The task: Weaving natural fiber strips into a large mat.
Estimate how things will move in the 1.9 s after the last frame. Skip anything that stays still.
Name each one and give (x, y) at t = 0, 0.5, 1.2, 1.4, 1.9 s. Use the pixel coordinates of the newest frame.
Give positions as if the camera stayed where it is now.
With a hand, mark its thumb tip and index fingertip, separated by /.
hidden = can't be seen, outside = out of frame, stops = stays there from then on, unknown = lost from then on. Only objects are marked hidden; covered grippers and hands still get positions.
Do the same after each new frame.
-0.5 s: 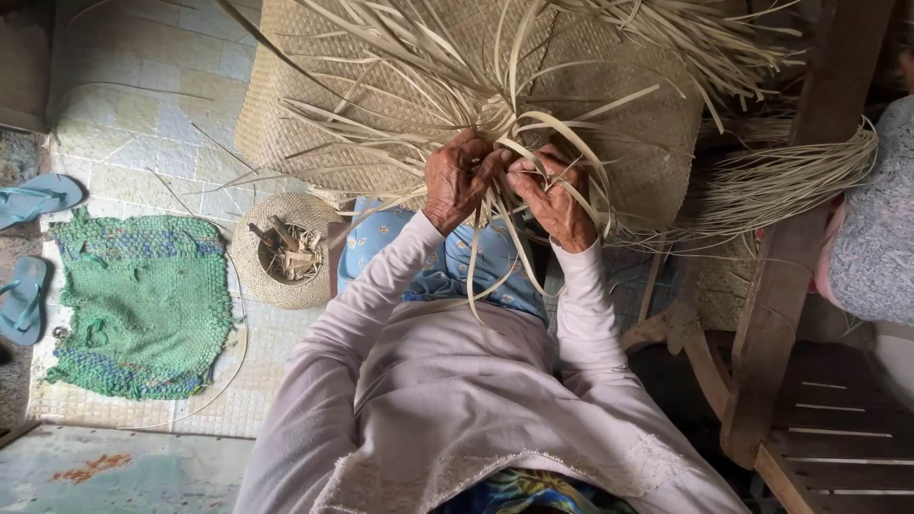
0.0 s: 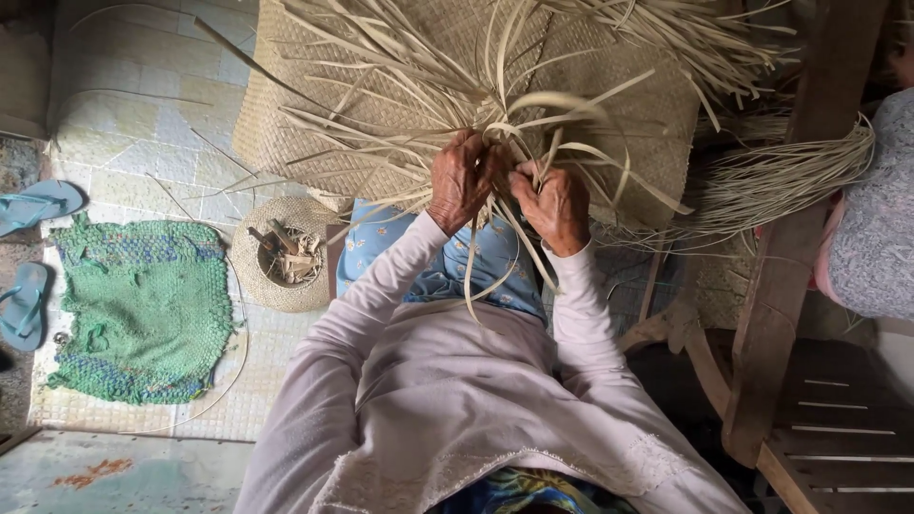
partly woven bunch of palm fiber strips: (494, 119) (497, 125) (498, 130) (498, 131) (509, 137)
left hand: (498, 148)/(495, 150) (504, 166)/(498, 165) (504, 154)/(500, 155) stops
right hand: (513, 177)/(518, 177) (512, 150)/(512, 159) (511, 172)/(519, 165) (528, 165)/(533, 165) (537, 173)/(544, 182)

